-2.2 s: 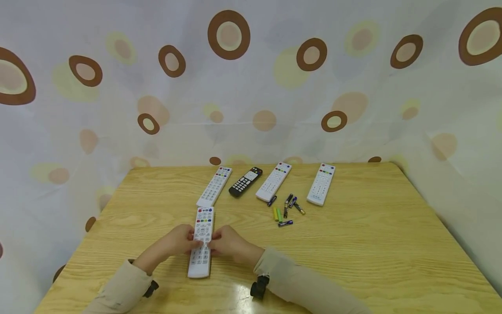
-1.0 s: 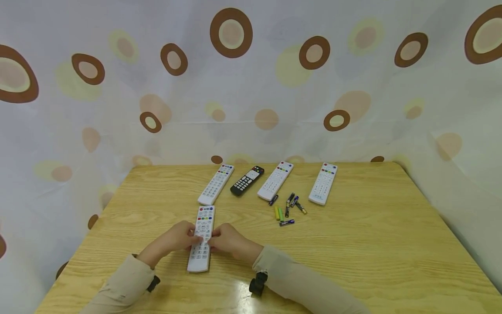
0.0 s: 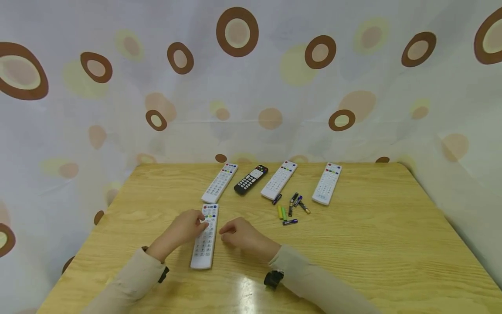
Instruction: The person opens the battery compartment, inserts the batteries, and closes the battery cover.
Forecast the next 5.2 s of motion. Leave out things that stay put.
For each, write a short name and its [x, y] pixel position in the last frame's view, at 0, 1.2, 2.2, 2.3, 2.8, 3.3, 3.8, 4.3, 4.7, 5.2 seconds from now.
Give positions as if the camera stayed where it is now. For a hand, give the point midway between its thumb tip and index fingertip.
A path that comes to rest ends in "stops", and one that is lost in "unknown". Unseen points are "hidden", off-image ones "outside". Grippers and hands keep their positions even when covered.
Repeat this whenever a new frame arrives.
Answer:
white remote with QR code on its back: [220, 183] [220, 183] [229, 171] [229, 171] [227, 170] [222, 168] [216, 179] [220, 175] [232, 179] [239, 187]
white battery cover: hidden hidden hidden hidden hidden hidden hidden [220, 188] [231, 194] [241, 203]
left hand: [213, 221] [227, 182] [232, 180] [232, 179] [229, 178] [227, 176] [225, 173] [225, 170] [235, 174] [240, 182]
right hand: [228, 233] [259, 215] [263, 220] [262, 220] [261, 222] [262, 223] [264, 223] [265, 222] [266, 222] [269, 217]

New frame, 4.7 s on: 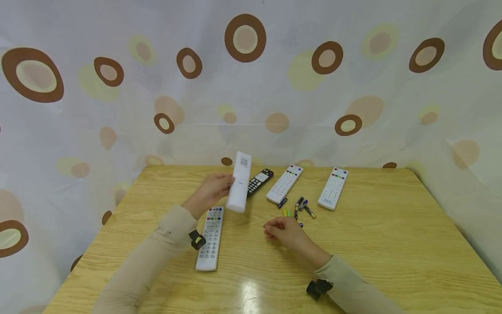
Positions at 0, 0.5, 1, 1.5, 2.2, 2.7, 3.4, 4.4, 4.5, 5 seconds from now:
white remote with QR code on its back: [239, 182] [246, 190] [254, 198] [259, 202] [261, 208] [260, 208] [260, 209] [254, 209] stops
white battery cover: [237, 197] [246, 206] [254, 217] [259, 221] [264, 228] [265, 228] [265, 223] [282, 223] [284, 227] [288, 241]
left hand: [241, 177] [246, 185] [252, 193] [259, 198] [263, 203] [261, 202] [261, 203] [254, 202] stops
right hand: [271, 225] [274, 221] [270, 207] [265, 221] [269, 229] [269, 229] [266, 214] [291, 215] [294, 219] [295, 236]

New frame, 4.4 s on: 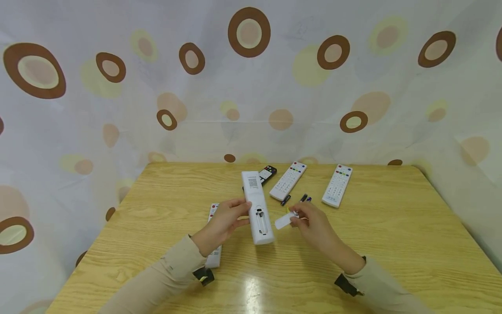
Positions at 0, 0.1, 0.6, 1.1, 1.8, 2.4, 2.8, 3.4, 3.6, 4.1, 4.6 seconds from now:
white battery cover: [285, 221] [288, 225] [291, 239] [293, 242] stops
dark blue battery: hidden hidden [298, 224] [298, 224] [298, 224] [298, 224] [298, 224] [300, 222] [300, 216] [293, 209] [281, 207]
right hand: [295, 213] [297, 217] [299, 234] [302, 239] [304, 239] [312, 221] [306, 220] [308, 219] [308, 214] [301, 208] [287, 202]

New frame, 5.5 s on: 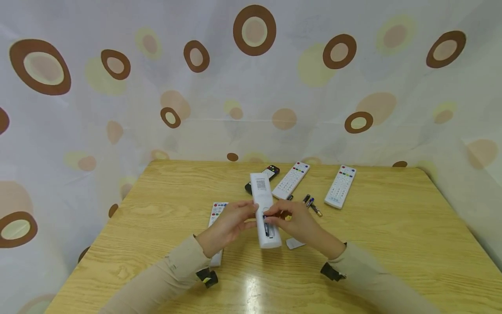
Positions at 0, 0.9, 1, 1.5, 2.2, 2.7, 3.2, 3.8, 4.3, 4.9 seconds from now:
dark blue battery: [311, 201] [311, 201] [311, 201] [310, 203] [309, 204] [308, 203] [303, 196] [287, 204] [274, 215] [271, 219]
right hand: [271, 216] [269, 231] [268, 231] [286, 210] [311, 204] [313, 199] [309, 195] [293, 205] [281, 220] [275, 227]

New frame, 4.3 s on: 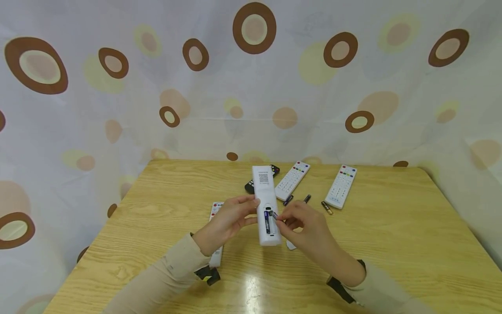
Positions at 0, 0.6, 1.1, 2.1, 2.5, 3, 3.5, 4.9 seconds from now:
dark blue battery: [275, 215] [272, 219] [273, 220] [284, 211] [283, 210] [283, 212] [284, 211] [273, 221]
right hand: [282, 221] [276, 228] [281, 224] [285, 204] [284, 206] [285, 207] [286, 205] [279, 220]

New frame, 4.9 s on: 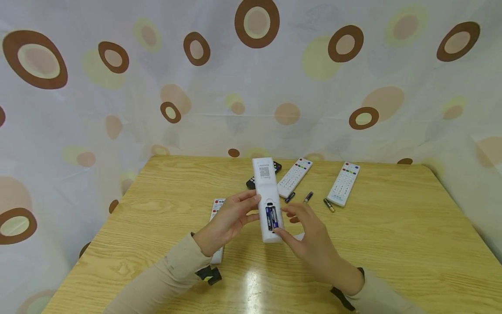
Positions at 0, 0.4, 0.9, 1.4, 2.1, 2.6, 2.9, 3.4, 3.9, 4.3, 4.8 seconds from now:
white battery cover: [295, 242] [295, 242] [295, 242] [295, 242] [297, 237] [297, 233] [297, 215] [287, 208] [275, 223] [276, 226] [277, 229]
right hand: [281, 219] [283, 218] [285, 217] [298, 229] [305, 234] [306, 227] [305, 212] [300, 199] [281, 207] [278, 211] [279, 212]

